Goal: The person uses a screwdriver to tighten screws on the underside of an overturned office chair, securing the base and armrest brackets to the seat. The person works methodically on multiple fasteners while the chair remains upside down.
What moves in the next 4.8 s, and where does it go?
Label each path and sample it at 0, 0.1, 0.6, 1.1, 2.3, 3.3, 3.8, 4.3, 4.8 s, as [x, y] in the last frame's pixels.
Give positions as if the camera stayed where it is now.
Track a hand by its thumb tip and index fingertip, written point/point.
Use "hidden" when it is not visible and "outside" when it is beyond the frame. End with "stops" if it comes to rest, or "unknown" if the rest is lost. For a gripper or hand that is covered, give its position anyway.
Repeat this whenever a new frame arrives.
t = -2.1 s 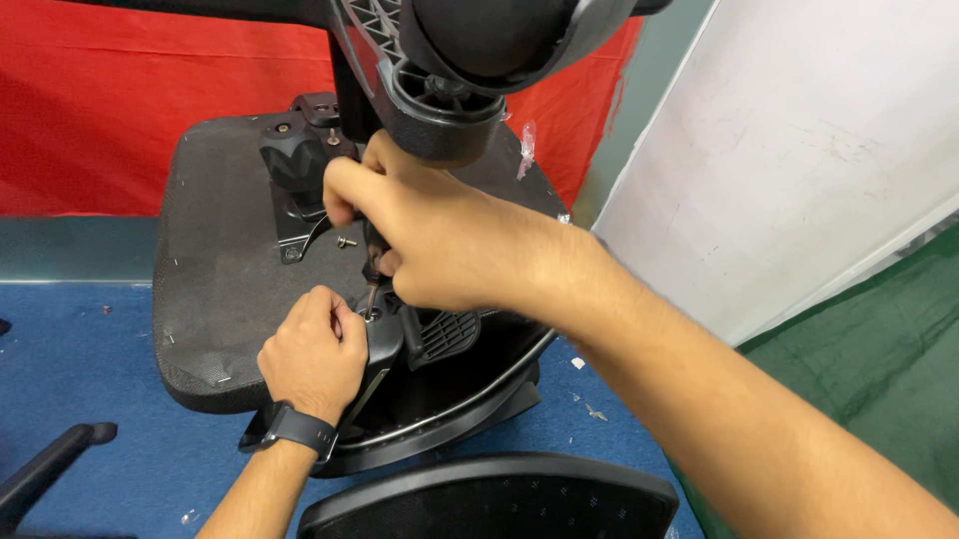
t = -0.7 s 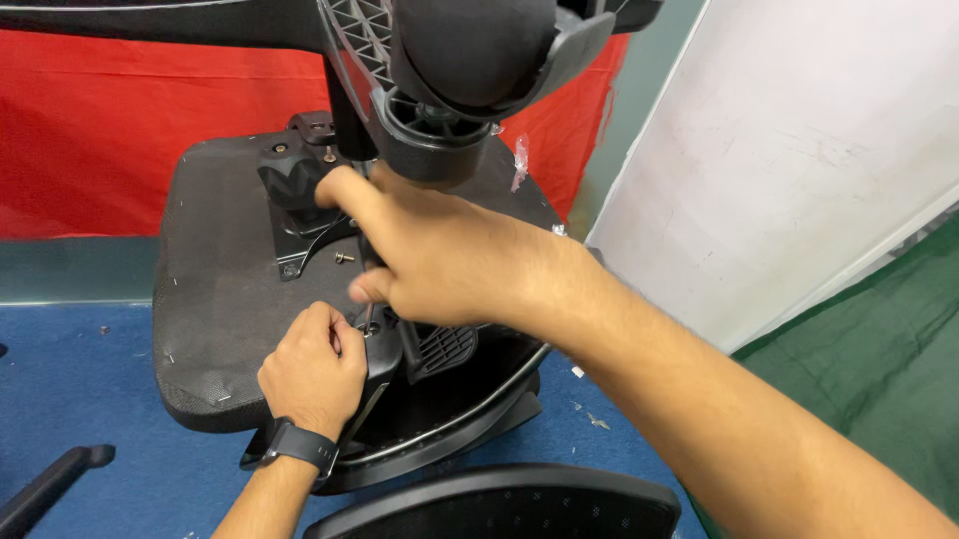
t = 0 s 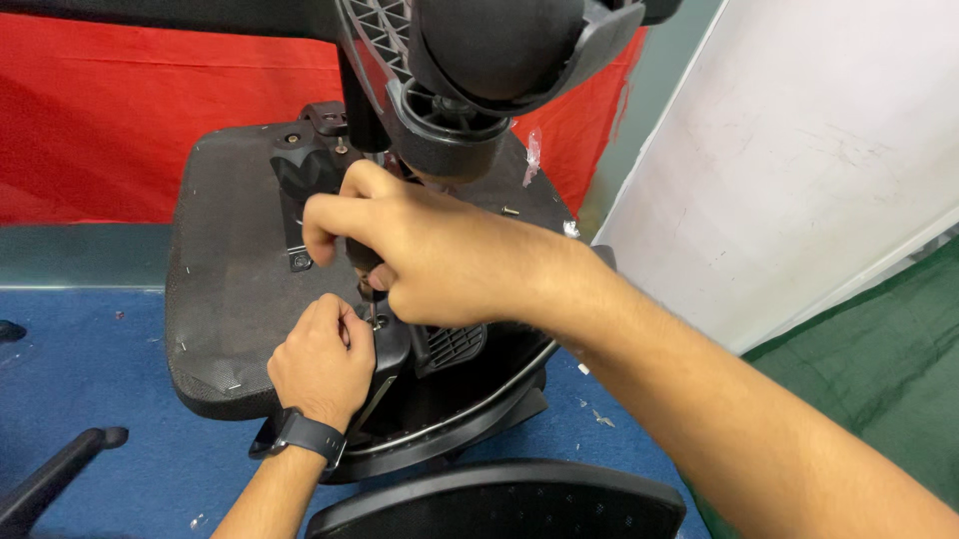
black-handled screwdriver: [364, 265] [374, 276] [388, 279] [386, 280] [389, 276] [381, 270] [369, 274] [379, 266] [382, 261]
right hand: [368, 282]/[327, 256] [333, 260]/[360, 181] [355, 265]/[402, 174] [366, 259]/[406, 201] [356, 256]/[398, 203] [391, 255]/[384, 206] [384, 282]/[353, 274] [379, 261]/[378, 235] [374, 271]/[370, 234]

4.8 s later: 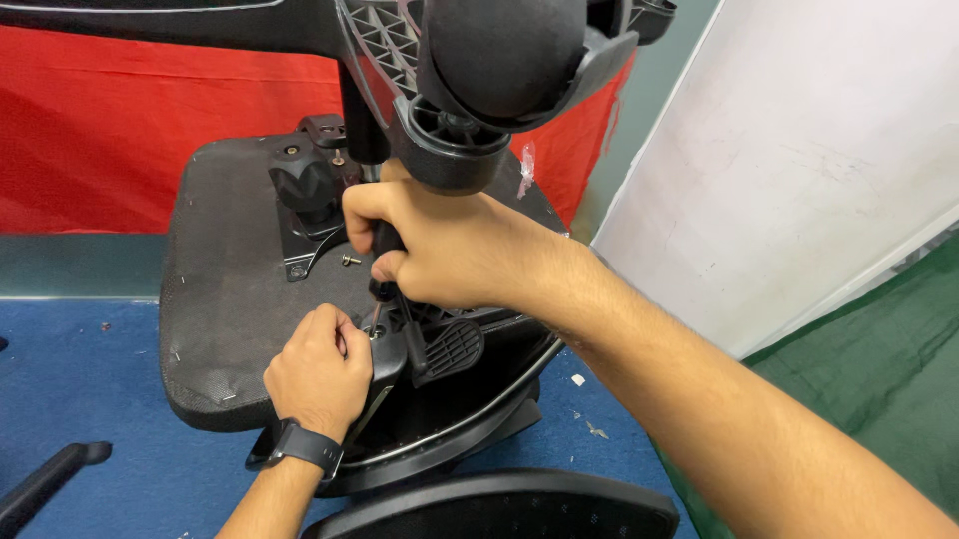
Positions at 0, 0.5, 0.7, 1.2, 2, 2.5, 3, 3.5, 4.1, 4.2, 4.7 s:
right hand: [376, 279]/[372, 243] [386, 260]/[369, 219] [370, 257]/[384, 223] [387, 283]/[368, 251] [357, 253]/[378, 232] [347, 236]/[379, 202] [374, 267]/[358, 243] [336, 255]/[367, 200] [357, 239]/[394, 216] [351, 228]/[402, 192] [365, 245]/[402, 209]

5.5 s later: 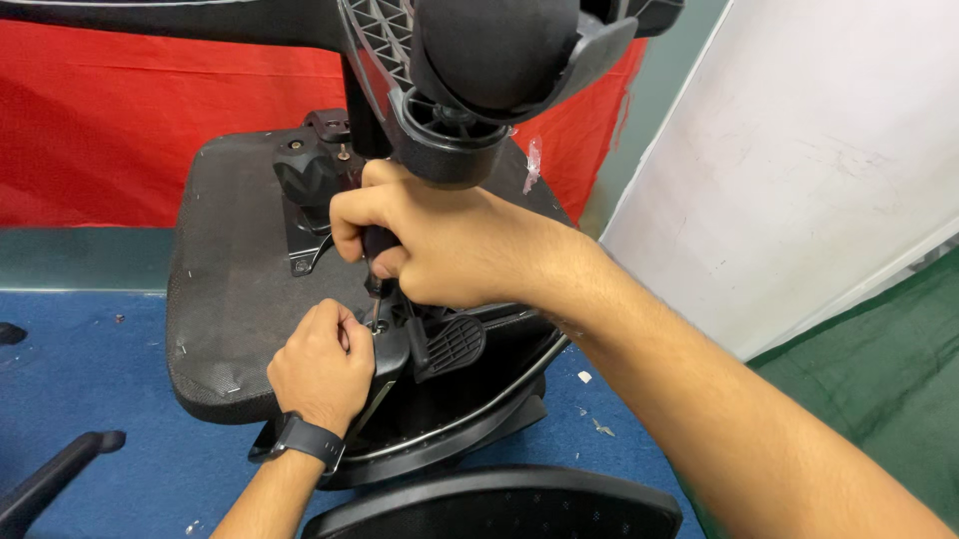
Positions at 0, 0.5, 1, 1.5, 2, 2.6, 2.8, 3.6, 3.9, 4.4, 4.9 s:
black-handled screwdriver: [379, 265] [367, 268] [399, 274] [382, 280] [378, 295] [382, 269] [390, 271] [375, 271] [381, 275] [367, 268] [437, 266]
right hand: [374, 282]/[358, 258] [356, 273]/[327, 235] [365, 247]/[401, 189] [352, 255]/[400, 234] [351, 252]/[387, 234] [347, 243]/[353, 176] [374, 243]/[402, 211] [396, 254]/[379, 219] [362, 262]/[356, 224] [380, 280]/[358, 277] [434, 269]/[433, 246]

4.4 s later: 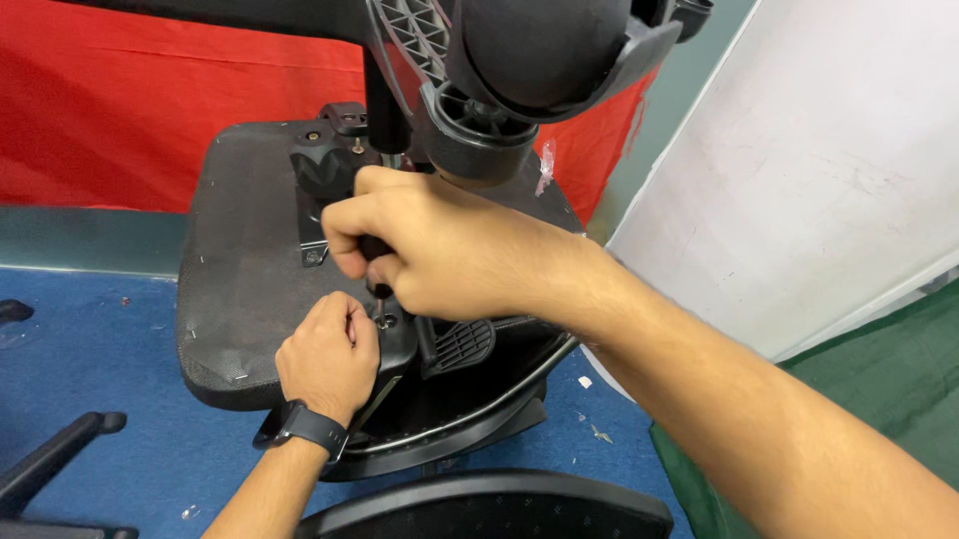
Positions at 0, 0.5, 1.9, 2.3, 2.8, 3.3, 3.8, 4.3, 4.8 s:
black-handled screwdriver: [378, 262] [447, 262] [445, 261] [484, 246] [529, 248] [482, 251] [488, 250] [478, 257] [479, 242]
left hand: [361, 311]/[358, 321] [362, 317]/[363, 312] [408, 347]/[387, 317] stops
right hand: [390, 275]/[368, 270] [443, 266]/[443, 242] [432, 238]/[462, 217] [489, 204]/[520, 207] [545, 209]/[567, 216] [486, 209]/[519, 213] [495, 205]/[524, 213] [483, 219]/[513, 227] [480, 202]/[508, 200]

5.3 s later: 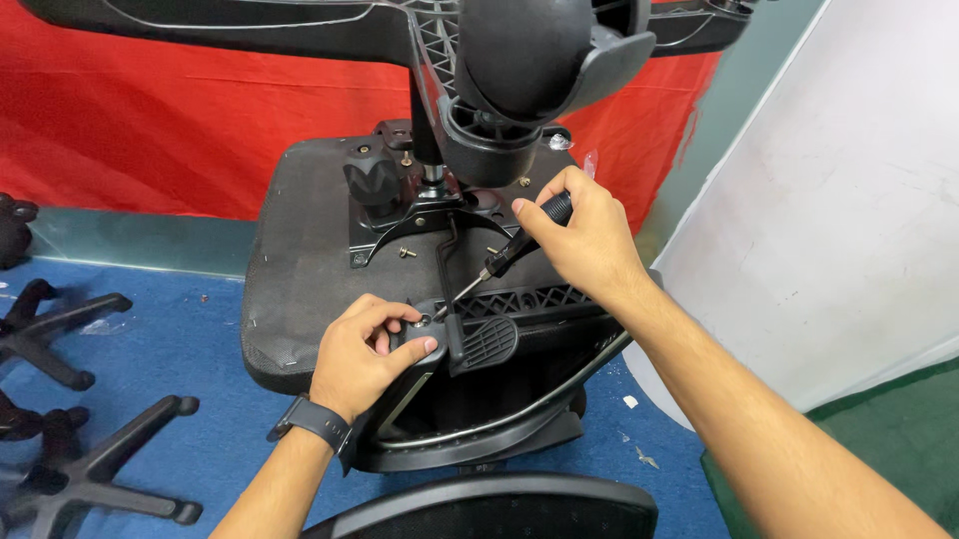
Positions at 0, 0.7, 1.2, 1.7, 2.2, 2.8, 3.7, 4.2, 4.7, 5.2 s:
black-handled screwdriver: [512, 250] [506, 251] [488, 253] [483, 244] [522, 247] [470, 254] [438, 271] [430, 266] [424, 268] [414, 264]
right hand: [519, 206]/[546, 216] [513, 204]/[542, 212] [486, 212]/[516, 208] [479, 205]/[487, 180] [536, 200]/[566, 211] [468, 204]/[488, 179] [414, 251]/[449, 222] [403, 247]/[439, 203] [391, 245]/[427, 189] [411, 264]/[399, 238]

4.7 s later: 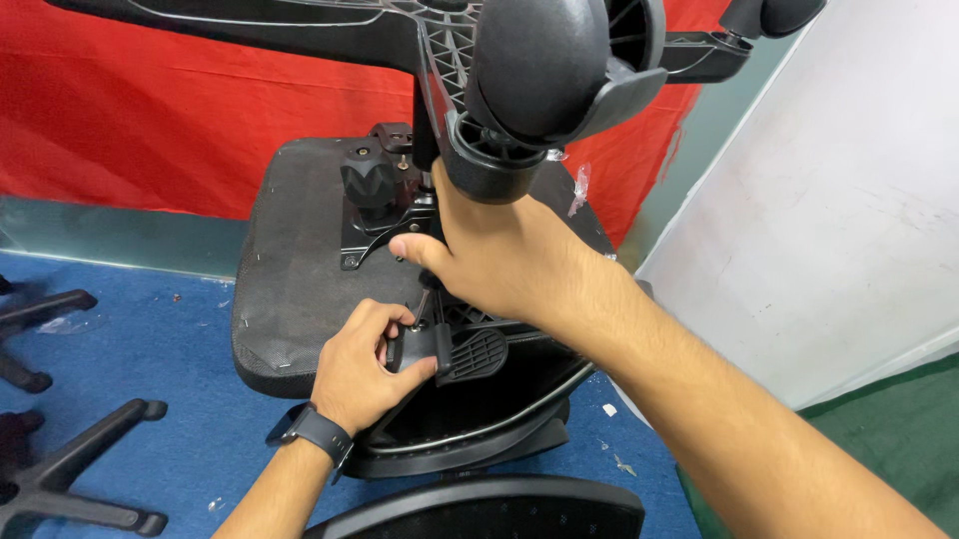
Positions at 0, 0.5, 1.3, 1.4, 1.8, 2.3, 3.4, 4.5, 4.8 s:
black-handled screwdriver: [432, 271] [422, 267] [416, 273] [420, 269] [423, 268] [430, 259] [417, 271] [418, 272] [410, 267]
right hand: [399, 247]/[438, 193] [418, 267]/[408, 240] [393, 289]/[370, 206] [396, 249]/[441, 217] [405, 247]/[438, 226] [423, 255]/[416, 226] [382, 242]/[408, 192] [394, 250]/[430, 225] [420, 267]/[374, 225]

